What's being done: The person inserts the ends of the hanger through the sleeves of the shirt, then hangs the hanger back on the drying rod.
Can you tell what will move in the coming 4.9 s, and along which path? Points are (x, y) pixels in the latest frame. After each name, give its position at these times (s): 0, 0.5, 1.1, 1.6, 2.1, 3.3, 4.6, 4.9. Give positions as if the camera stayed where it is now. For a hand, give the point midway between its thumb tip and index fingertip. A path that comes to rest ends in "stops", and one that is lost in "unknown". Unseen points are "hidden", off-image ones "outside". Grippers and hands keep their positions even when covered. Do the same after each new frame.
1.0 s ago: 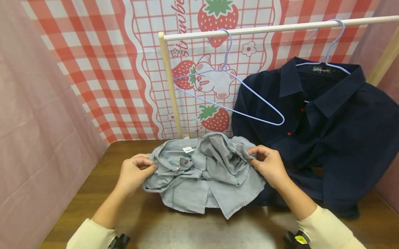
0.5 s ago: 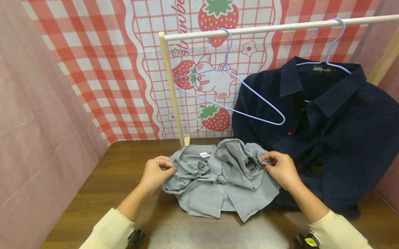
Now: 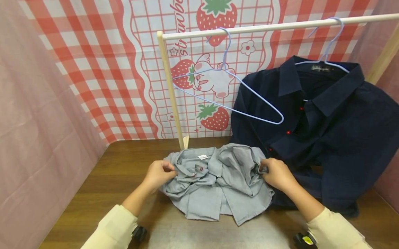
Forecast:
left hand: (179, 172) (178, 171) (180, 160) (183, 158) (180, 150) (171, 144) (169, 147) (176, 156)
right hand: (266, 173) (266, 168) (240, 154) (216, 156) (218, 153) (227, 164) (259, 131) (259, 143)

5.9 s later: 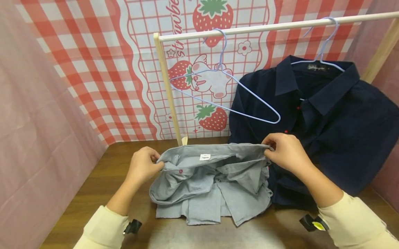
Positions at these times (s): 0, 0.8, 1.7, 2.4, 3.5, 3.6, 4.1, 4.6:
grey button-up shirt: (211, 181) (209, 168) (210, 184) (210, 185) (208, 183) stops
light blue wire hanger: (223, 86) (223, 86) (223, 86) (222, 87) (223, 86) (223, 85) (234, 76) (246, 91)
left hand: (165, 162) (142, 121) (177, 158) (179, 166) (166, 141) (166, 139) (165, 135) (164, 135)
right hand: (269, 148) (276, 131) (262, 150) (263, 118) (248, 90) (249, 89) (262, 83) (279, 95)

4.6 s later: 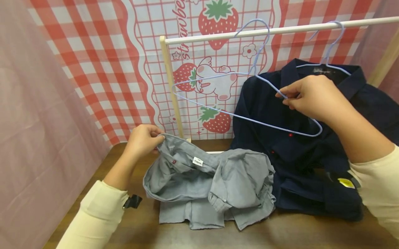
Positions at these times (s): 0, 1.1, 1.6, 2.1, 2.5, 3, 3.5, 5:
light blue wire hanger: (251, 93) (221, 139) (204, 142) (197, 147) (197, 144) (200, 143) (198, 145) (192, 133)
left hand: (168, 136) (173, 133) (178, 131) (184, 132) (192, 139) (197, 153) (187, 134) (187, 126)
right hand: (284, 98) (256, 136) (236, 141) (225, 154) (225, 152) (227, 150) (226, 151) (217, 179)

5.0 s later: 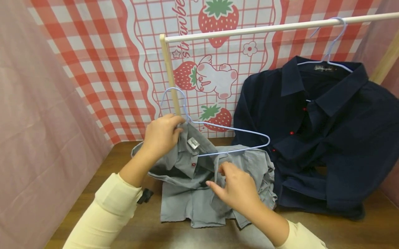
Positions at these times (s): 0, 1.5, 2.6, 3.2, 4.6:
grey button-up shirt: (206, 176) (210, 174) (210, 172) (209, 171) (216, 173)
left hand: (187, 125) (180, 129) (181, 125) (184, 126) (192, 134)
right hand: (217, 178) (263, 141) (268, 139) (268, 137) (223, 165)

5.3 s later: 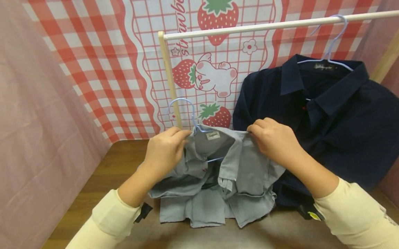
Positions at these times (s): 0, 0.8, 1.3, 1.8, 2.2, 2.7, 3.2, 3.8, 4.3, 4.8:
grey button-up shirt: (215, 174) (216, 173) (218, 171) (218, 170) (220, 169) (222, 168) (235, 166) (250, 158) (258, 149) (263, 137)
light blue wire hanger: (201, 138) (214, 135) (218, 132) (214, 129) (215, 129) (226, 128) (246, 125) (268, 109) (278, 94) (279, 72)
left hand: (193, 136) (165, 148) (172, 149) (165, 144) (165, 139) (173, 137) (172, 129) (175, 110) (176, 100) (181, 99)
right hand: (255, 132) (269, 130) (272, 131) (269, 129) (268, 133) (281, 134) (304, 136) (326, 128) (334, 117) (339, 93)

